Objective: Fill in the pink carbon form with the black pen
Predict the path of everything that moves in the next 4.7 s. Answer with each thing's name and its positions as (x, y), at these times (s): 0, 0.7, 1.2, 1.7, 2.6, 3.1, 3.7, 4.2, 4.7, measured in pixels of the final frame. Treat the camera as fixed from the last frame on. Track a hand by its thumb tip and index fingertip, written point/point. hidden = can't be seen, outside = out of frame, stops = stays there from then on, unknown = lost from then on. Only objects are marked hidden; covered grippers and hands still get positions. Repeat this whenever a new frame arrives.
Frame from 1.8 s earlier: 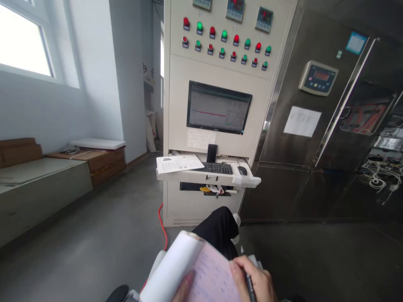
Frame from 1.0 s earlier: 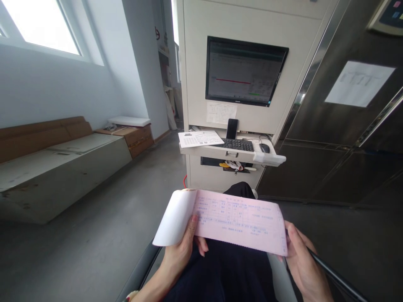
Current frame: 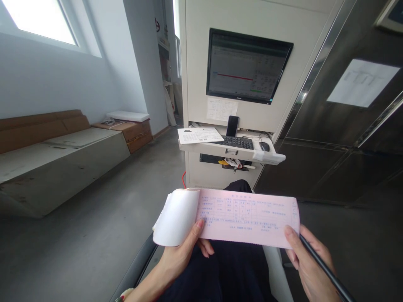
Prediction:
pink carbon form pad: (228, 217) (220, 215) (222, 215) (203, 227) (221, 223) (203, 234) (200, 237) (199, 240) (201, 237)
black pen: (325, 268) (328, 274) (336, 258) (308, 258) (257, 259) (239, 259) (235, 263) (244, 254) (253, 250)
left hand: (206, 221)/(212, 245) (207, 217)/(211, 241) (204, 217)/(209, 241) (209, 230)/(216, 261) (215, 227)/(220, 251) (201, 243)/(202, 252) (193, 248)/(194, 255) (190, 247)/(189, 253) (189, 243)/(191, 253)
right hand: (283, 230)/(279, 224) (283, 230)/(280, 229) (321, 235)/(319, 228) (292, 245)/(299, 241) unknown

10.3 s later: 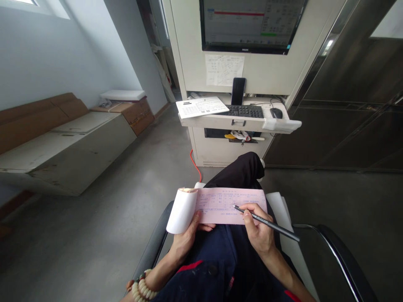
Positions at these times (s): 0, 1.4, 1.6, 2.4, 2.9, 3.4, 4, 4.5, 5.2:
black pen: (266, 222) (248, 234) (247, 232) (246, 233) (247, 234) (247, 235) (249, 228) (250, 226) (246, 228)
left hand: (204, 212)/(209, 219) (205, 214)/(210, 222) (206, 213)/(212, 221) (205, 215)/(210, 225) (206, 214)/(210, 226) (206, 214)/(211, 225) (207, 215)/(210, 226) (207, 214)/(211, 225) (208, 214)/(210, 229)
right hand: (247, 211)/(241, 211) (228, 225)/(223, 224) (227, 224)/(222, 226) (226, 223)/(221, 226) (227, 224)/(221, 225) (225, 226)/(220, 229) (229, 216)/(223, 214) (230, 214)/(225, 214) (227, 215)/(221, 215)

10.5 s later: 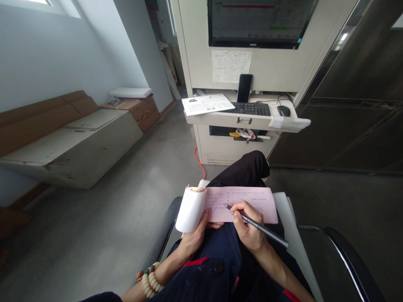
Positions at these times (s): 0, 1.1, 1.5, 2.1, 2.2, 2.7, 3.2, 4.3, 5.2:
black pen: (257, 226) (259, 225) (259, 225) (290, 216) (301, 212) (302, 210) (298, 209) (278, 206) (291, 205)
right hand: (238, 213)/(232, 215) (240, 212)/(234, 216) (240, 211)/(234, 216) (276, 196)/(272, 189) (288, 193)/(285, 189) (289, 192)/(285, 192) (287, 192)/(283, 193) (265, 196)/(266, 194) (269, 197)/(276, 194)

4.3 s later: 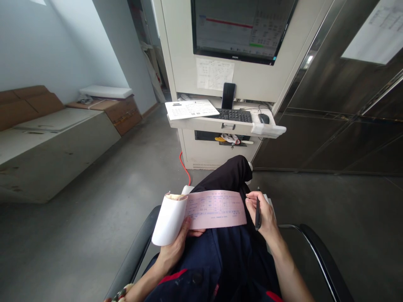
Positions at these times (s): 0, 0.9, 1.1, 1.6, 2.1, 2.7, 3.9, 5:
black pen: (258, 209) (270, 207) (274, 210) (296, 215) (299, 218) stops
left hand: (192, 220)/(195, 227) (191, 218)/(194, 227) (190, 215)/(193, 220) (189, 213)/(192, 221) stops
right hand: (247, 200)/(248, 197) (250, 201)/(256, 197) (252, 199)/(260, 195) (268, 197)/(274, 197) (269, 198)/(273, 197) (270, 199)/(273, 197) stops

